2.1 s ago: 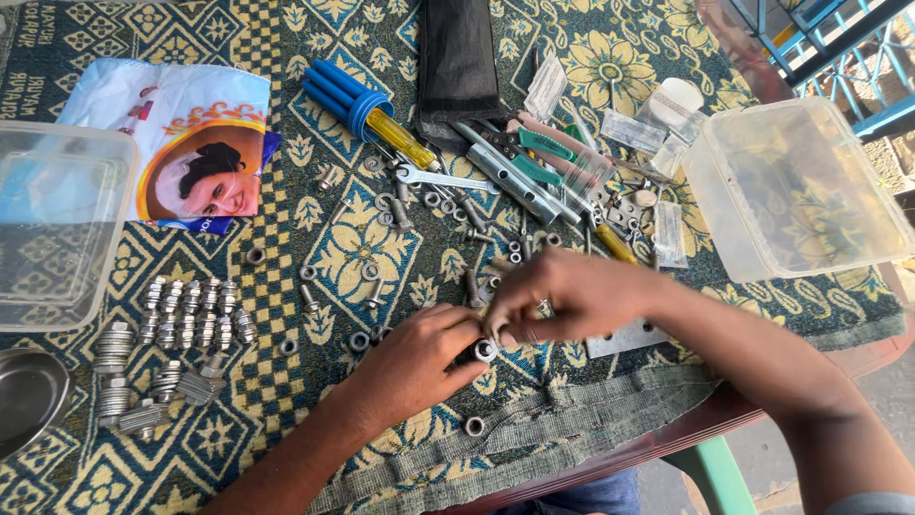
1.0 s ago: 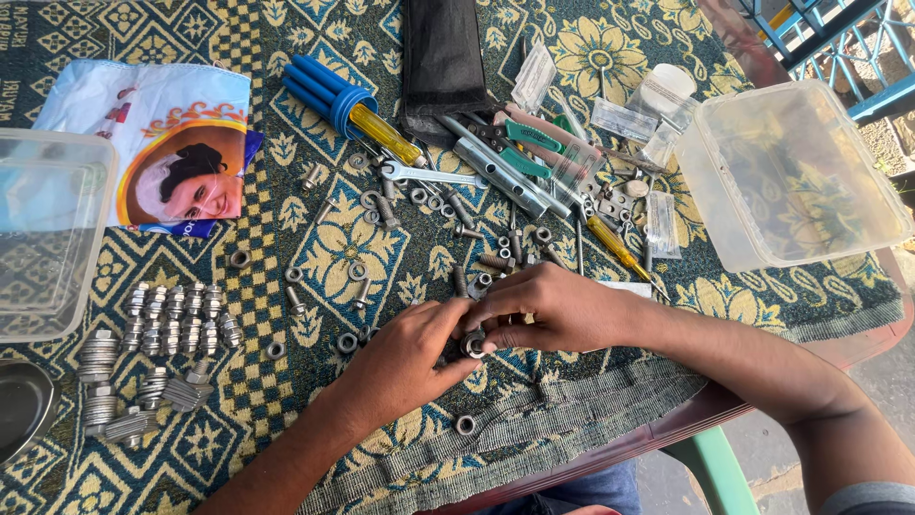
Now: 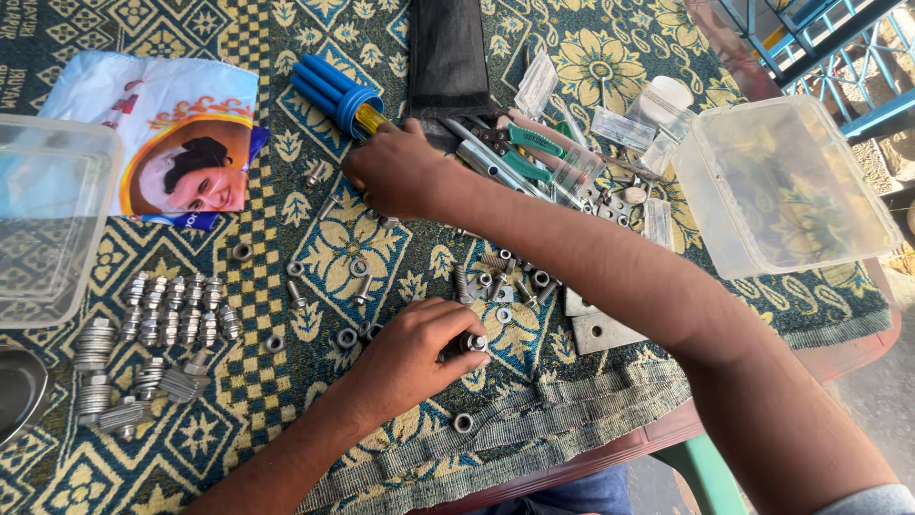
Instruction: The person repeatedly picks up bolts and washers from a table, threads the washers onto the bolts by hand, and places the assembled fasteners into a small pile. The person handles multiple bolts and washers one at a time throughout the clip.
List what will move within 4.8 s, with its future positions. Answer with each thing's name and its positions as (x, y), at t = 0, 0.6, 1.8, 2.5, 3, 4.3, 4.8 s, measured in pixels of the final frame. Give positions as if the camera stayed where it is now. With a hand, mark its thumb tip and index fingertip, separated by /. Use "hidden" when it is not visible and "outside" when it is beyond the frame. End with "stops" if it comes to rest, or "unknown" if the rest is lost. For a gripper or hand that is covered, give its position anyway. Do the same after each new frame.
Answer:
large bolt stacked with round washers: (473, 342) (478, 338) (485, 339) (479, 341) (483, 346) (491, 340) (492, 337)
round steel washer: (430, 263) (487, 330) hidden hidden hidden hidden hidden
large hex nut: (273, 343) (273, 343) (273, 343) (398, 341) (489, 340) (498, 337) (502, 334)
left hand: (487, 361)/(477, 334) (487, 363)/(475, 333) (492, 355)/(480, 333) (488, 360)/(484, 329) (491, 360)/(487, 332) (495, 361)/(486, 319) (496, 364)/(492, 317)
right hand: (372, 197)/(370, 192) (500, 326)/(488, 321) (465, 283)/(459, 272) (318, 347)/(290, 338) (508, 351)/(490, 331) (515, 361)/(509, 325) (520, 348)/(506, 326)

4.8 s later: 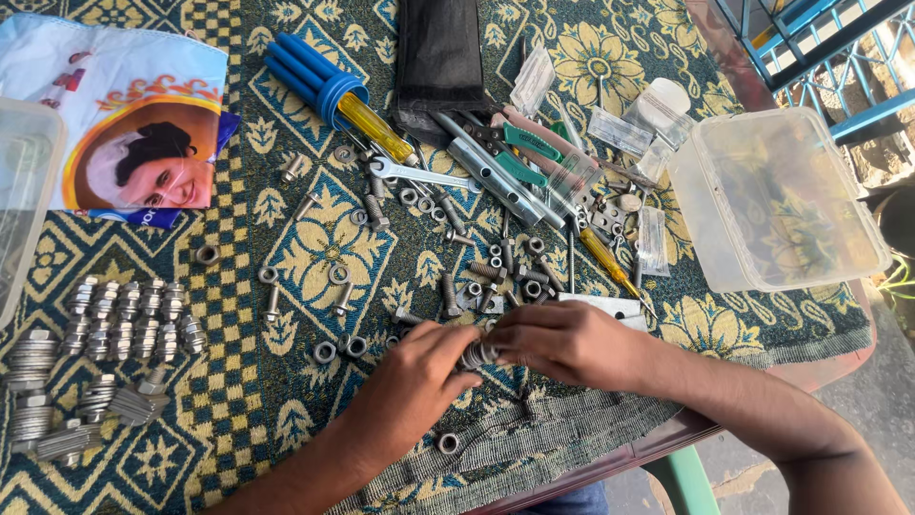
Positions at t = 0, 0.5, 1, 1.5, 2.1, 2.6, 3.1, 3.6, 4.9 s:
large bolt stacked with round washers: (478, 355) (487, 359) (489, 369) (511, 411) (495, 379) (430, 313) (33, 297) hidden (54, 313)
large hex nut: (489, 353) (499, 352) (507, 364) (531, 404) hidden hidden hidden hidden hidden
small steel bolt: (272, 303) (272, 303) (272, 303) (272, 303) (272, 303) (272, 303) (272, 303) (272, 303) (318, 312)
left hand: (479, 381)/(477, 332) (479, 376)/(484, 344) (473, 392)/(485, 352) (506, 438)/(495, 410) (494, 405)/(481, 373) (401, 340)/(408, 311) (50, 322)/(8, 314) (145, 284)/(127, 260) (315, 323)/(315, 297)
right hand: (507, 369)/(493, 345) (510, 365)/(509, 342) (508, 385)/(501, 347) (530, 412)/(526, 372) (505, 348)/(519, 361) (492, 348)/(509, 353) (488, 364)/(505, 359) (486, 365)/(501, 361) (490, 375)/(497, 362)

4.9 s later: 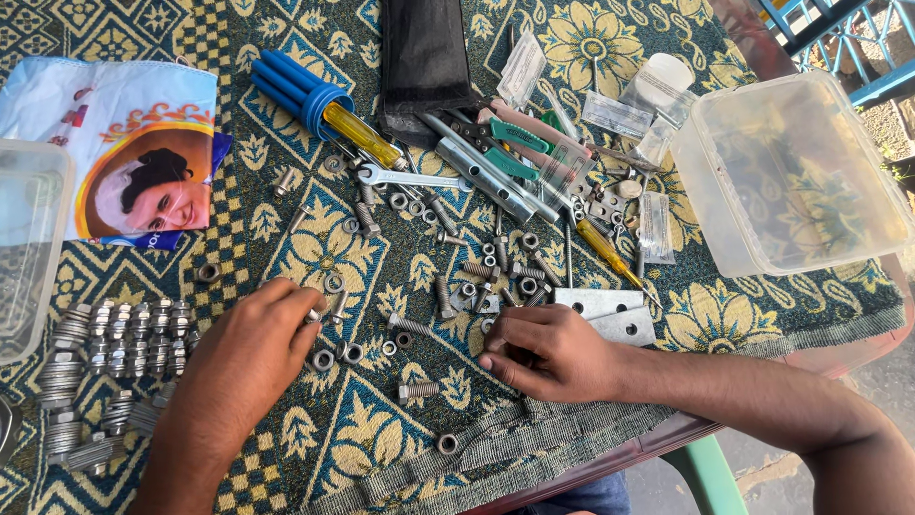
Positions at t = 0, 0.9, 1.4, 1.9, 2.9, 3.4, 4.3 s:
small steel bolt: (315, 315) (428, 366) (492, 395) (483, 400) (491, 397) (490, 397) (485, 392)
square steel washer: (488, 303) hidden hidden (492, 396) (486, 397) (485, 397) hidden
square steel washer: hidden hidden hidden hidden hidden (634, 203) (492, 383)
left hand: (319, 324)/(319, 299) (475, 416)/(496, 385) (482, 404)/(486, 379) (471, 405)/(479, 377) (477, 413)/(478, 387) (475, 411)/(478, 389) (483, 411)/(474, 361)
right hand: (490, 368)/(497, 355) (511, 312)/(493, 282) (505, 327)/(497, 295) (517, 400)/(502, 388) (599, 204)/(598, 175) (609, 206)/(616, 192) (513, 384)/(505, 367)

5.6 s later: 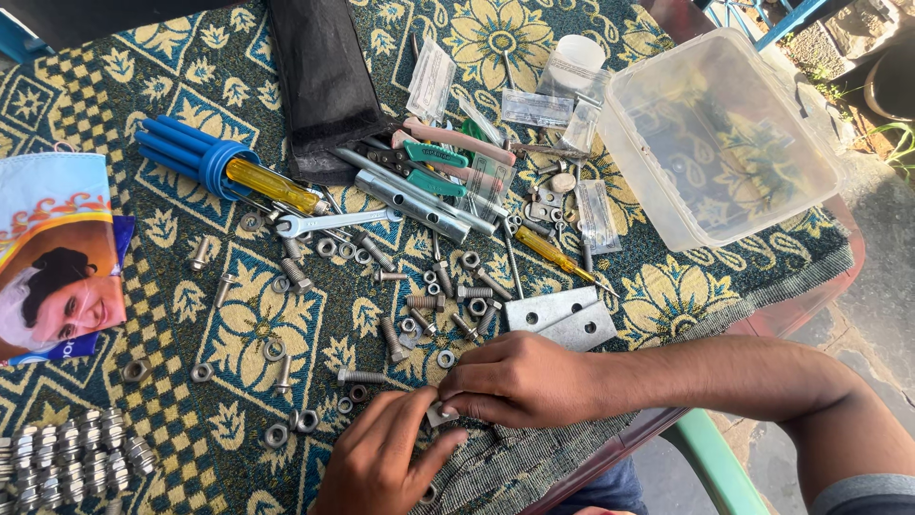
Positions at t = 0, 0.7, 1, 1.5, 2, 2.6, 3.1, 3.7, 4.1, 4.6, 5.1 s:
square steel washer: (409, 339) (435, 343) (444, 392) (440, 411) hidden hidden hidden hidden hidden hidden hidden
square steel washer: hidden hidden hidden hidden hidden (547, 208) (515, 232) (438, 415) (440, 414) hidden hidden
square steel washer: hidden hidden hidden hidden hidden hidden (481, 246) (419, 284) (419, 284) (418, 290) (437, 411)
left hand: (457, 434)/(430, 390) (446, 428)/(435, 401) (444, 427)/(432, 397) (446, 429)/(426, 384) (447, 425)/(436, 402) (443, 425)/(439, 403) stops
right hand: (452, 411)/(449, 397) (453, 358)/(431, 331) (463, 399)/(446, 372) (456, 432)/(443, 397) (527, 229)/(519, 210) (552, 223)/(545, 192) (523, 244)/(514, 240) (464, 433)/(452, 410) (460, 411)/(446, 384) (440, 330)/(419, 300) (467, 401)/(447, 401)

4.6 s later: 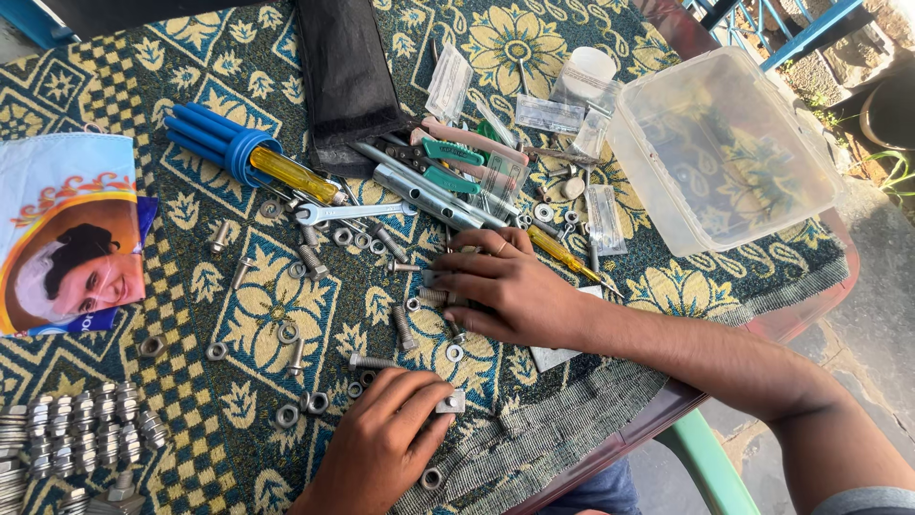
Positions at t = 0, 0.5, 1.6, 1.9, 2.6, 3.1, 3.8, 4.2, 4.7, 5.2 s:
square steel washer: (433, 279) (451, 393) (454, 401) hidden hidden hidden hidden hidden hidden hidden
pink-handled pliers: (457, 149) (457, 149) (457, 149) (457, 149) (457, 149) (444, 171) (443, 166) (463, 155) stops
green-handled cutter: (450, 166) (450, 166) (450, 166) (450, 166) (450, 166) (426, 191) (424, 187) (428, 176) stops
small clear plastic packet: (503, 177) (503, 177) (503, 177) (503, 177) (503, 177) (451, 235) (457, 252) (498, 216) (529, 182) (529, 182)
steel tubular socket spanner: (427, 197) (427, 197) (427, 197) (427, 197) (427, 197) (407, 190) (413, 203) stops
left hand: (448, 417)/(446, 387) (452, 418)/(444, 391) (449, 420)/(441, 404) (446, 421)/(439, 400) (443, 420)/(445, 392) (445, 418)/(446, 392) (445, 421)/(449, 394) (445, 424)/(449, 394) (451, 425)/(451, 390) (191, 330)/(188, 306)
right hand: (453, 319)/(434, 288) (479, 386)/(460, 385) (490, 323)/(489, 298) (537, 241)/(518, 228) (586, 173)/(577, 158) (504, 269)/(476, 220) (478, 303)/(456, 251) (496, 248)/(499, 203) (393, 317)/(371, 281) (406, 277)/(392, 264)

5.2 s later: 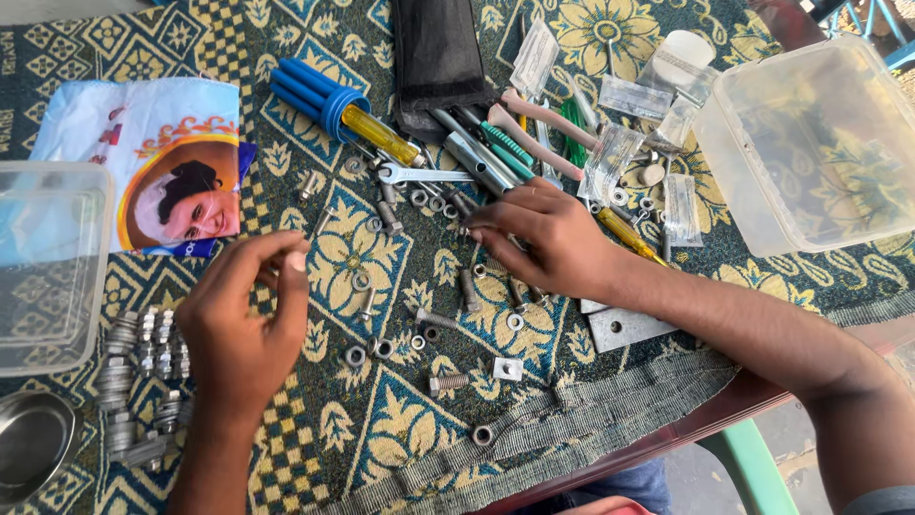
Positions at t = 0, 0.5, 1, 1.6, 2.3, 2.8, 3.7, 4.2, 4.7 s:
left hand: (300, 259)/(300, 238) (386, 313)/(387, 296) (378, 274)/(370, 243) (426, 308)/(414, 267) (512, 389)/(516, 356) (513, 385)/(514, 356) stops
right hand: (485, 239)/(474, 225) (510, 289)/(502, 269) (532, 251)/(508, 237) (540, 230)/(512, 214) (502, 285)/(479, 253) (522, 270)/(501, 250) (546, 384)/(517, 361) (561, 390)/(523, 347) (534, 386)/(526, 352)

